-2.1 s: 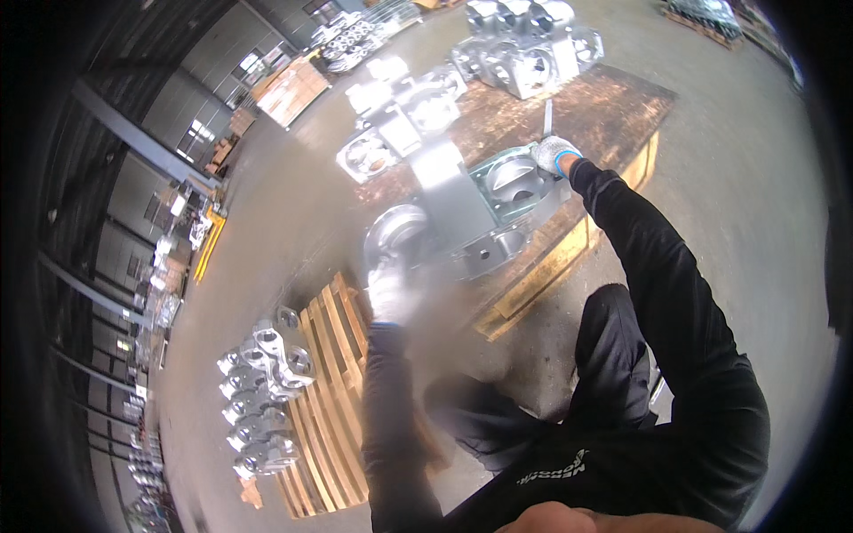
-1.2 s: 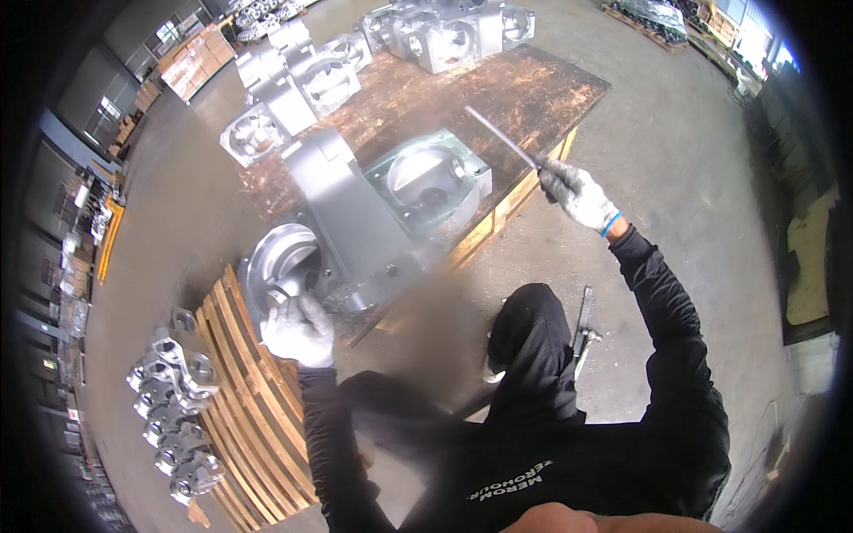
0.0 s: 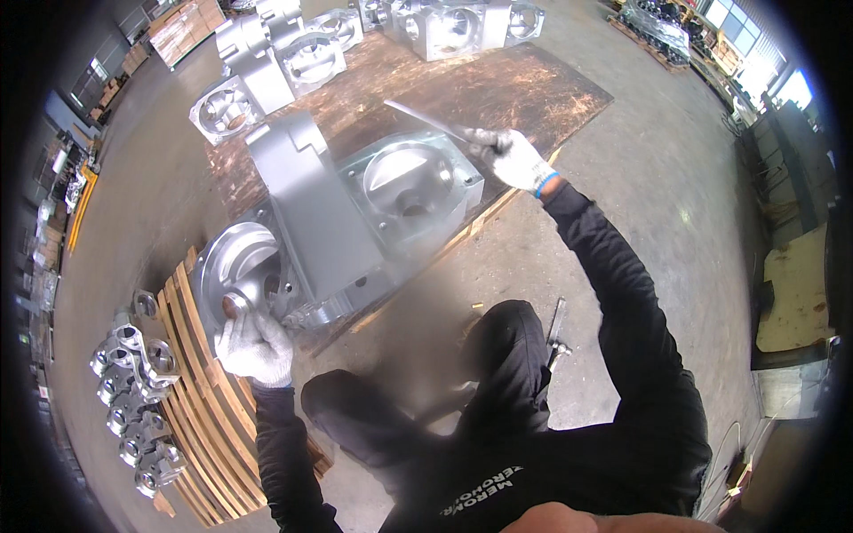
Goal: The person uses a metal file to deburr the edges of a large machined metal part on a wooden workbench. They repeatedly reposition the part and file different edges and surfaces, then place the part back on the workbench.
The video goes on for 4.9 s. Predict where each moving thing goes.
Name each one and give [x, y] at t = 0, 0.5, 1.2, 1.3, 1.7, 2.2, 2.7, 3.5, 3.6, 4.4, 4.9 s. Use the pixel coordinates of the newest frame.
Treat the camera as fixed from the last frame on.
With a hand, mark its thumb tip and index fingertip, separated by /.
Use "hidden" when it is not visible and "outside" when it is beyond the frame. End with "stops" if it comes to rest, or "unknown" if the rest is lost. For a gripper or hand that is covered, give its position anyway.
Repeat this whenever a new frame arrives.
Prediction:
large machined metal housing: [332, 229] [333, 233] [333, 236] [330, 234] [329, 237] [329, 242] [320, 246] [302, 254] [301, 256] [300, 258] [308, 245]
metal file with teal handle: [445, 128] [464, 154] [492, 168] [501, 171] [455, 125] [475, 121] [415, 132] [359, 159] [359, 167] [292, 193] [303, 169]
left hand: [253, 310]/[258, 321] [252, 314]/[255, 312] [259, 308]/[257, 301] [258, 307]/[254, 301] [259, 306]/[264, 311] [267, 304]/[270, 308] [269, 299]/[274, 311] [272, 292]/[276, 312] [272, 293]/[276, 313] [301, 304]/[279, 298] [309, 294]/[291, 292]
right hand: [474, 152]/[458, 132] [514, 184]/[490, 167] [538, 200]/[519, 183] [545, 204]/[526, 186] [486, 149]/[471, 132] [498, 136]/[471, 119] [419, 144]/[430, 147] [388, 201]/[379, 176] [382, 201]/[368, 174] [292, 212]/[283, 196] [306, 181]/[305, 169]

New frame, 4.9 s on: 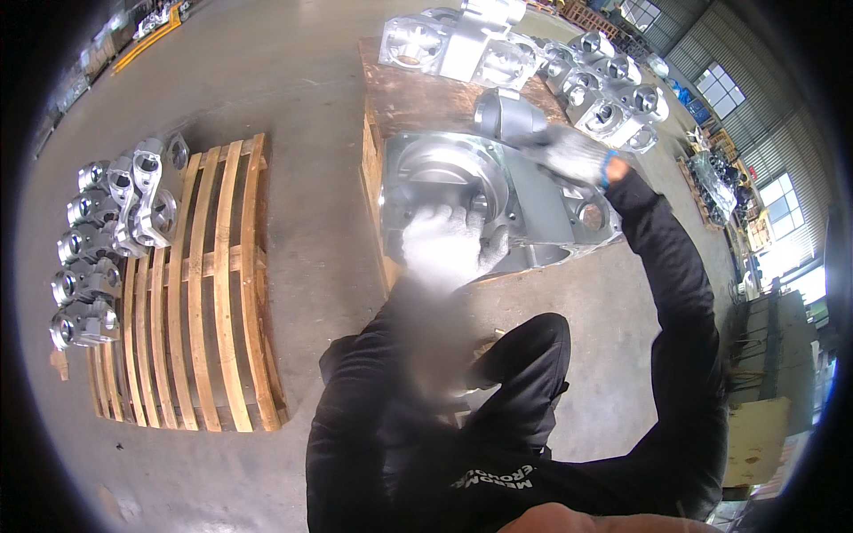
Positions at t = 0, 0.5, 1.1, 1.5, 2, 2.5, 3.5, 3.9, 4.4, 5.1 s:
large machined metal housing: [525, 197] [521, 200] [518, 209] [520, 212] [515, 229] [516, 242] [537, 201] [515, 194] [507, 187] [503, 185]
metal file with teal handle: [514, 143] [435, 126] [392, 133] [383, 138] [407, 195] [388, 210] [390, 252] [384, 250] [382, 257] [478, 247]
left hand: [491, 232]/[472, 222] [491, 231]/[475, 203] [499, 232]/[474, 202] [499, 231]/[474, 208] [494, 256]/[475, 214] [490, 245]/[480, 215] [423, 159]/[418, 128] [446, 168]/[423, 164] [436, 162]/[422, 152] [437, 183]/[423, 169]
right hand: [520, 152]/[508, 143] [445, 139]/[426, 124] [415, 144]/[403, 136] [420, 144]/[406, 141] [438, 198]/[417, 191] [444, 216]/[409, 202] [397, 253]/[381, 263] [392, 251]/[387, 256] [389, 241]/[375, 241] [482, 302]/[488, 270]

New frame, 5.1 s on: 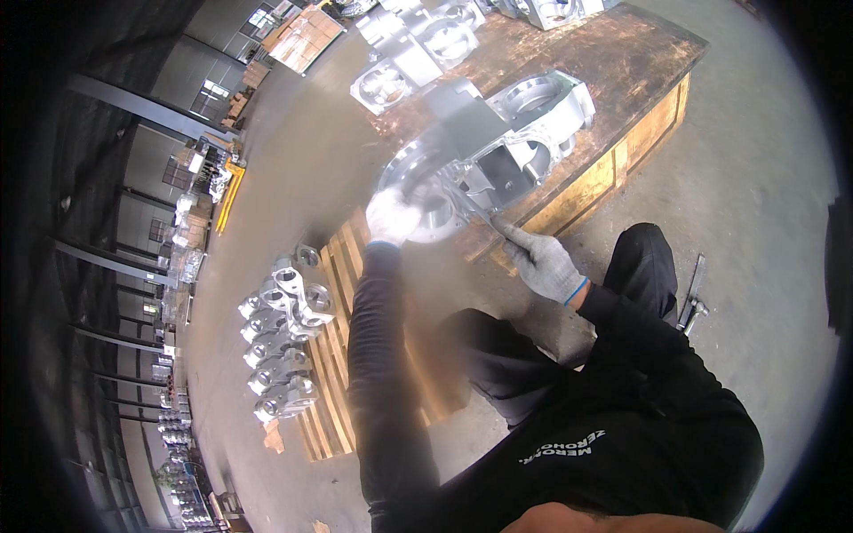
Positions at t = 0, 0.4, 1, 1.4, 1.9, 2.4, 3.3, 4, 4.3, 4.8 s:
metal file with teal handle: [480, 211] [473, 213] [484, 212] [563, 177] [579, 135] [542, 68] [574, 97] [577, 97] [521, 97] [412, 119]
left hand: [425, 187]/[419, 182] [430, 189]/[421, 195] [426, 186]/[420, 184] [426, 187]/[421, 183] [439, 195]/[425, 198] [448, 207]/[434, 209] [448, 211]/[433, 218] [439, 215]/[428, 206] [436, 92]/[463, 90] [494, 81]/[481, 80]
right hand: [513, 249]/[500, 222] [512, 260]/[499, 232] [519, 249]/[505, 226] [594, 220]/[585, 195] [614, 154]/[597, 134] [572, 83]/[569, 76] [594, 108]/[580, 101] [594, 106]/[585, 97] [538, 115]/[526, 96] [534, 50]/[545, 51]

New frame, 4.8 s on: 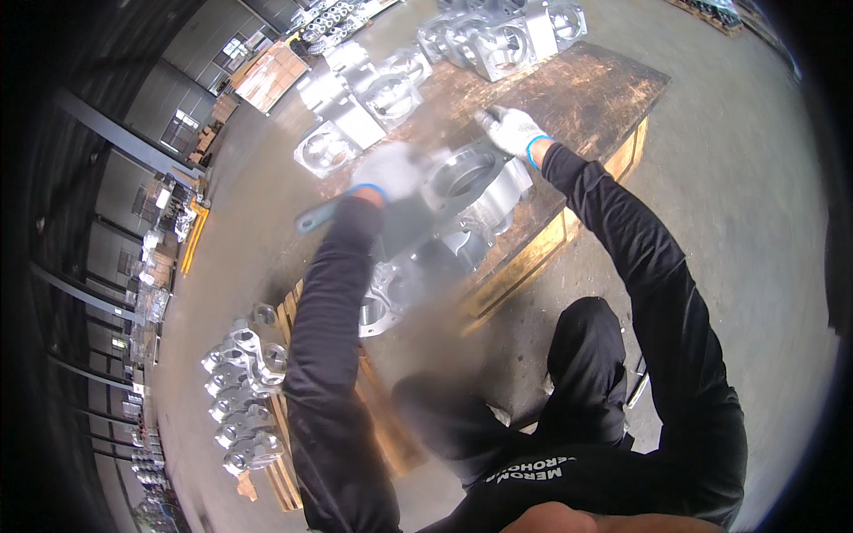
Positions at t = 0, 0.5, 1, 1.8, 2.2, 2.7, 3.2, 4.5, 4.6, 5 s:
large machined metal housing: [424, 227] [441, 248] [434, 237] [424, 239] [411, 238] stops
metal file with teal handle: [340, 207] [410, 183] [396, 137] [453, 86] [550, 178] [535, 172] [556, 185] [487, 176] [494, 195] [446, 198]
left hand: [423, 160]/[412, 157] [481, 168]/[479, 169] [433, 189]/[454, 181] [436, 86]/[439, 75] [370, 239]/[357, 224] [358, 259]/[361, 253] [358, 260]/[359, 251] [369, 254]/[361, 244] [365, 253]/[360, 246] [363, 250]/[368, 254]
right hand: [472, 116]/[487, 112] [490, 136]/[494, 128] [487, 133]/[494, 128] [451, 196]/[465, 143] [549, 215]/[554, 189] [540, 214]/[540, 192] [556, 227]/[559, 202] [519, 224]/[508, 194] [513, 226]/[502, 195] [487, 246]/[469, 219]

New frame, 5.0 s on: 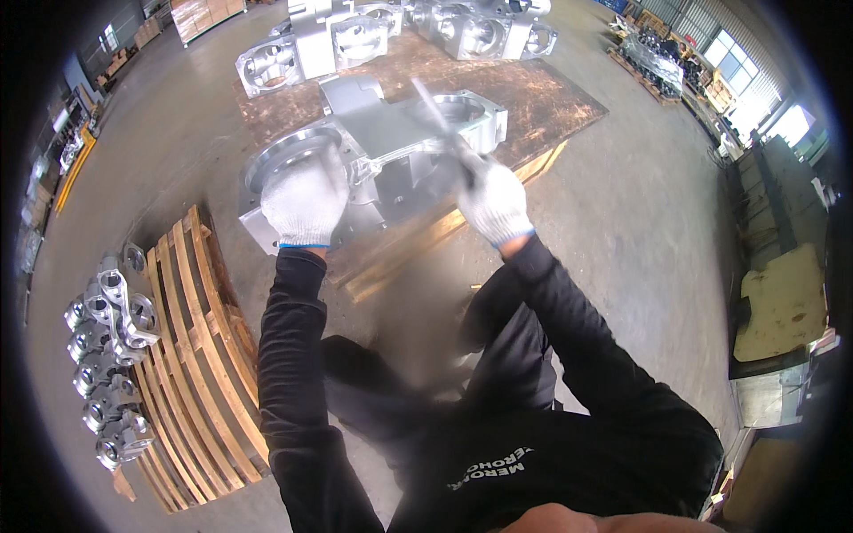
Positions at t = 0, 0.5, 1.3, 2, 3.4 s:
large machined metal housing: [386, 153] [381, 154] [379, 147] [376, 157] [371, 162]
metal file with teal handle: [440, 120] [441, 141] [370, 149] [368, 223] [411, 227]
left hand: [335, 146]/[325, 161] [338, 151]/[325, 161] [329, 162]/[318, 155] [302, 180]/[293, 177] [421, 212]/[436, 234]
right hand: [466, 177]/[457, 146] [453, 186]/[454, 155] [388, 205]/[384, 171] [396, 285]/[389, 258] [450, 247]/[437, 233]

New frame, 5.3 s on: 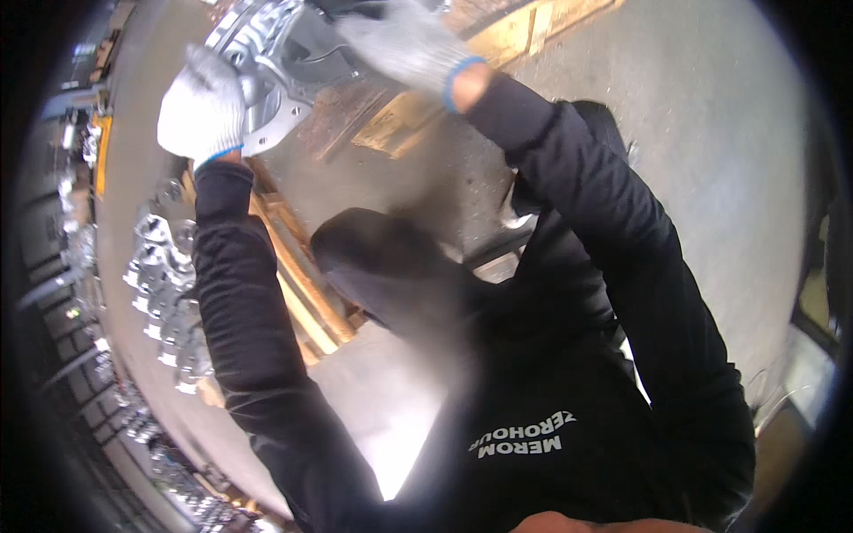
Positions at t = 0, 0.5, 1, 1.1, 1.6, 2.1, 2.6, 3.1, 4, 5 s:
large machined metal housing: [320, 40] outside outside outside outside [325, 2] outside outside outside outside
metal file with teal handle: [327, 16] [389, 22] [456, 9] [424, 12] [400, 14] outside [508, 4] outside outside outside
left hand: [201, 43]/[207, 74] [194, 185]/[202, 136] [68, 288]/[58, 253] [57, 353]/[48, 332] [128, 314]/[88, 260] [245, 31]/[206, 40] [258, 32]/[238, 25] [271, 40]/[262, 20] [288, 29]/[254, 32] [278, 33]/[257, 49]
right hand: [337, 33]/[342, 38] [395, 22]/[403, 18] [490, 48]/[469, 26] [468, 51]/[453, 30] [488, 54]/[448, 32] [556, 64]/[559, 26] [563, 77]/[567, 33] [469, 6]/outside [439, 8]/outside [468, 34]/outside

